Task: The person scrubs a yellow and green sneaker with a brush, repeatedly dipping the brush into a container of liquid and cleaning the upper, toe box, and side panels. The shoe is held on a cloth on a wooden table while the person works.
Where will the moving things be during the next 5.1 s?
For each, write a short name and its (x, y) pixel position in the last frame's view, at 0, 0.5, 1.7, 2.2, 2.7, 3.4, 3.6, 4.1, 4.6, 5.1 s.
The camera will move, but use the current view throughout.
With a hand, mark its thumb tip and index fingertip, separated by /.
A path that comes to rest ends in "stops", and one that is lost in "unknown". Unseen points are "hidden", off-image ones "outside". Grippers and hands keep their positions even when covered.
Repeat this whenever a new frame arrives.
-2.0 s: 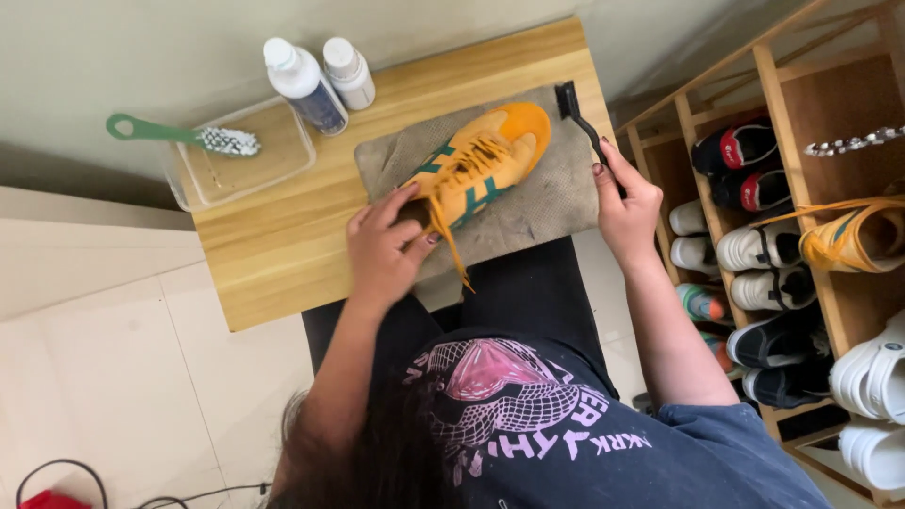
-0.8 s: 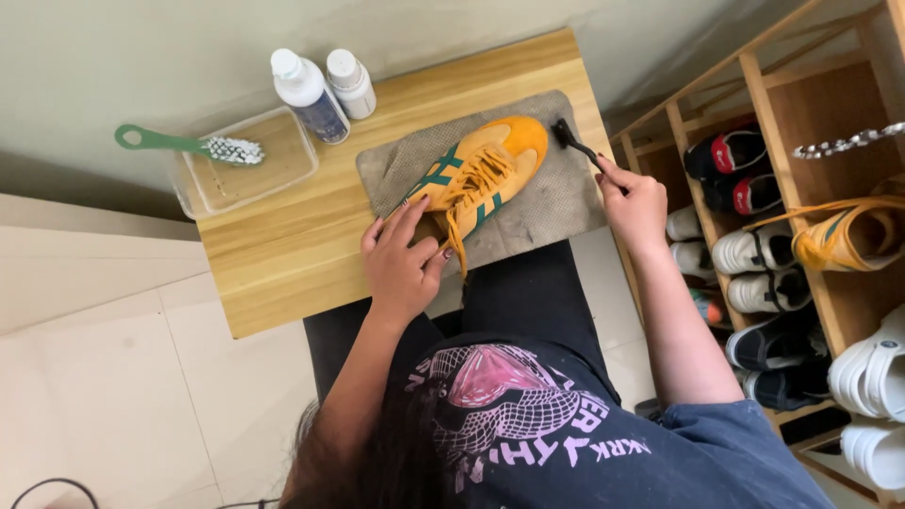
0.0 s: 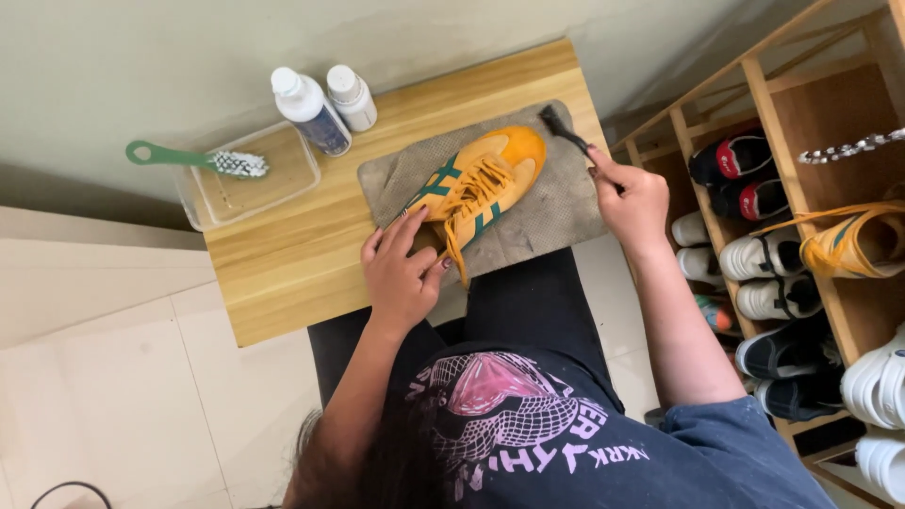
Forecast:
small black brush: (573, 137) (578, 142) (570, 169) (560, 136) (568, 139) (573, 152) (572, 171) (570, 178) (566, 165) (580, 160)
right hand: (593, 172)/(590, 153) (597, 176)/(593, 153) (583, 198)/(583, 175) (592, 161)/(577, 137) (586, 161)/(579, 140) (587, 178)/(586, 157) (589, 204)/(581, 180) (587, 213)/(578, 187) (580, 202)/(575, 177) (593, 196)/(591, 169)

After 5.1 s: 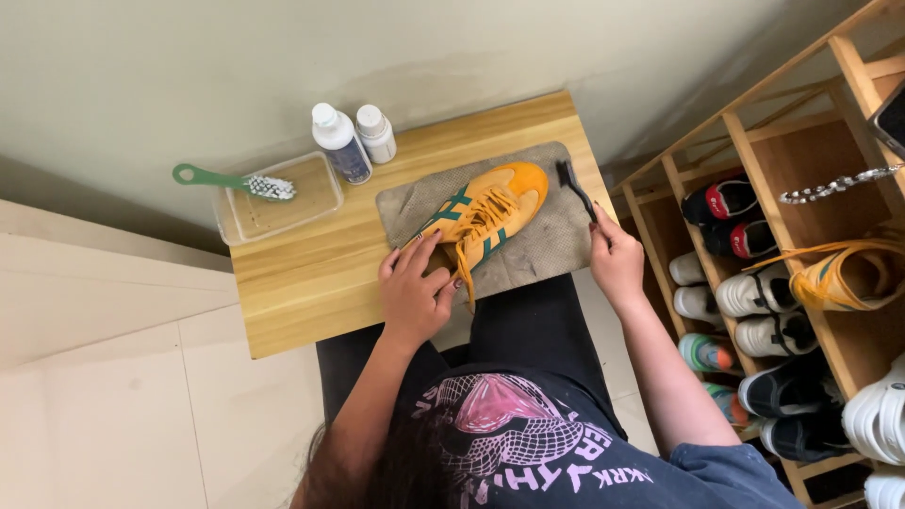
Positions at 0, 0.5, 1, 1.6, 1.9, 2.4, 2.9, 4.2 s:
yellow and green sneaker: (481, 219) (481, 219) (483, 219) (483, 218) (483, 220) (485, 222) (484, 218) (459, 221)
small black brush: (581, 195) (574, 204) (570, 210) (571, 211) (572, 211) (571, 216) (591, 201) (530, 213)
left hand: (460, 279)/(444, 286) (461, 279)/(443, 286) (460, 280)/(444, 288) (460, 281)/(443, 288) (460, 280)/(443, 287) (461, 281)/(445, 289) (450, 280)/(439, 284) (440, 277)/(425, 242)
right hand: (593, 227)/(591, 203) (589, 233)/(579, 214) (586, 240)/(576, 222) (586, 243)/(578, 223) (586, 242)/(578, 222) (586, 247)/(576, 227) (608, 236)/(609, 212) (551, 249)/(548, 229)

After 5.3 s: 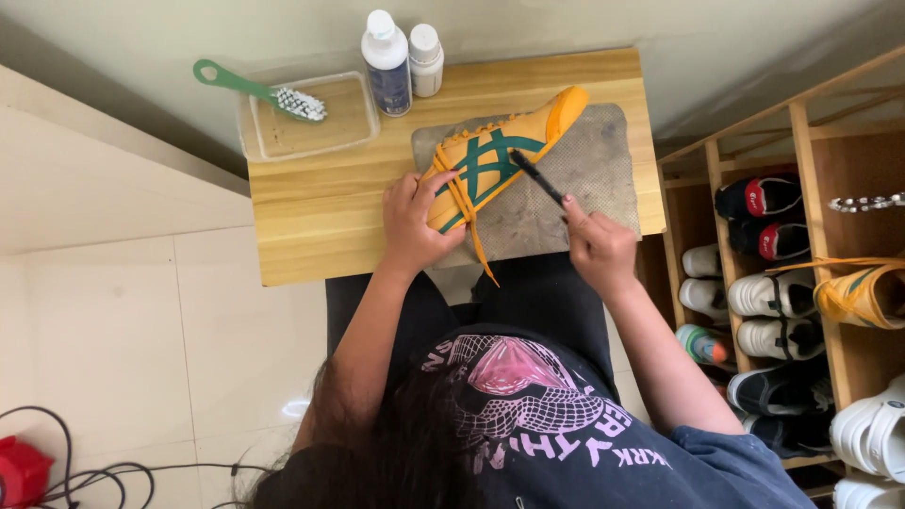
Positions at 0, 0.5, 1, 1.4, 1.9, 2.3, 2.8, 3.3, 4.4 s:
yellow and green sneaker: (489, 163) (502, 165) (501, 156) (501, 160) (501, 157) (505, 156) (502, 155) (507, 156) (496, 163)
small black brush: (543, 182) (534, 137) (366, 107) (368, 88) (365, 88) (368, 107) (369, 124) (371, 121) (555, 168)
left hand: (464, 225)/(453, 173) (467, 229)/(459, 181) (469, 228)/(454, 187) (466, 228)/(455, 191) (463, 227)/(450, 190) (467, 226)/(453, 192) (465, 225)/(454, 182) (466, 225)/(455, 184) (472, 223)/(462, 178)
right hand: (575, 218)/(564, 201) (553, 176)/(553, 157) (397, 121)/(382, 107) (392, 111)/(382, 95) (393, 113)/(381, 98) (398, 133)/(388, 116) (398, 135)/(389, 136) (406, 135)/(390, 123) (579, 211)/(570, 191)

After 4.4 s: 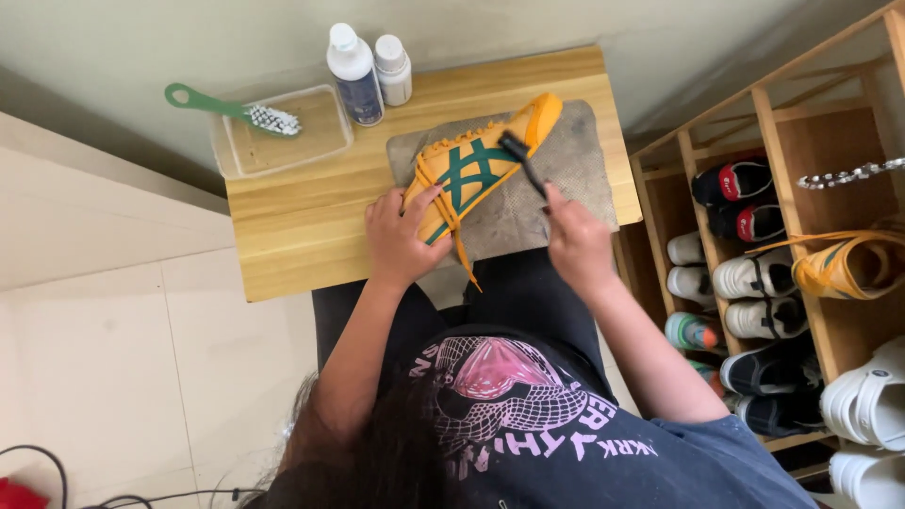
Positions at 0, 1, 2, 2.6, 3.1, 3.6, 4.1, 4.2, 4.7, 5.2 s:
yellow and green sneaker: (471, 170) (466, 167) (471, 168) (469, 169) (481, 153) (484, 152) (482, 157) (481, 158) (488, 159) (488, 161)
small black brush: (529, 170) (514, 187) (548, 150) (541, 161) (556, 154) (527, 170) (522, 160) (522, 159) (539, 163) (552, 154)
left hand: (452, 230)/(438, 186) (447, 228)/(435, 184) (445, 230)/(438, 187) (445, 230)/(437, 188) (464, 222)/(470, 198) (467, 220)/(469, 175) (455, 238)/(440, 234) (459, 241)/(426, 242) (454, 220)/(465, 199) (465, 231)/(448, 219)
right hand: (556, 210)/(545, 191) (544, 221)/(537, 204) (573, 188)/(569, 173) (565, 197)/(560, 182) (578, 193)/(574, 174) (553, 202)/(547, 189) (546, 199)/(540, 180) (550, 196)/(542, 177) (559, 199)/(555, 181) (576, 190)/(568, 173)

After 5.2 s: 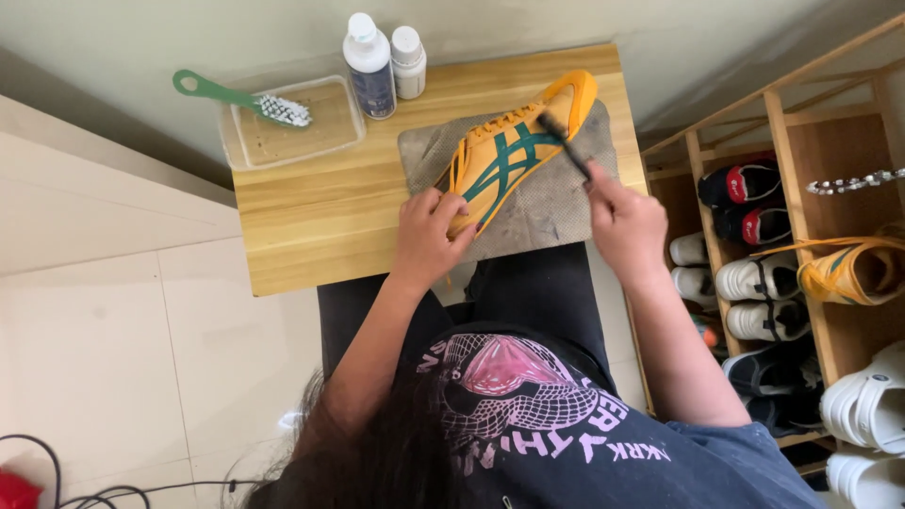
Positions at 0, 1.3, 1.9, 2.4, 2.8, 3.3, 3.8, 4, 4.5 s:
yellow and green sneaker: (505, 157) (486, 145) (492, 145) (484, 141) (484, 142) (484, 140) (485, 142) stops
small black brush: (568, 151) (518, 195) (521, 187) (520, 189) (531, 182) (525, 181) (551, 149) (534, 166) (549, 147)
left hand: (478, 227)/(462, 215) (461, 217)/(441, 197) (467, 221)/(447, 201) (461, 211)/(442, 199) (453, 217)/(444, 202) (454, 213)/(444, 202) (455, 216)/(444, 204) stops
right hand: (592, 188)/(584, 171) (537, 213)/(537, 202) (541, 207)/(541, 196) (544, 212)/(540, 201) (560, 210)/(556, 195) (548, 204)/(547, 191) (568, 180)/(562, 169) (556, 197)/(550, 188) (571, 178)/(568, 164)

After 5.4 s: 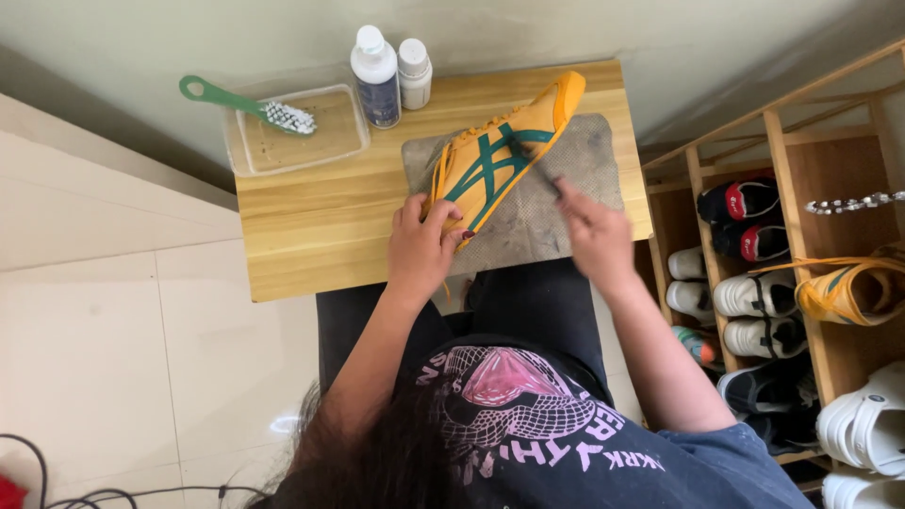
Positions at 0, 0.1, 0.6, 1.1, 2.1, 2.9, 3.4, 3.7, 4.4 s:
small black brush: (542, 173) (554, 161) (535, 166) (529, 170) (565, 148) (350, 116) (349, 108) (355, 129) (342, 142)
right hand: (562, 206)/(558, 187) (569, 199)/(567, 179) (562, 200)/(555, 182) (550, 199)/(546, 181) (584, 183)/(577, 170) (380, 132)/(372, 120) (382, 134)/(372, 117) (379, 141)/(375, 137) (377, 144)/(359, 136)

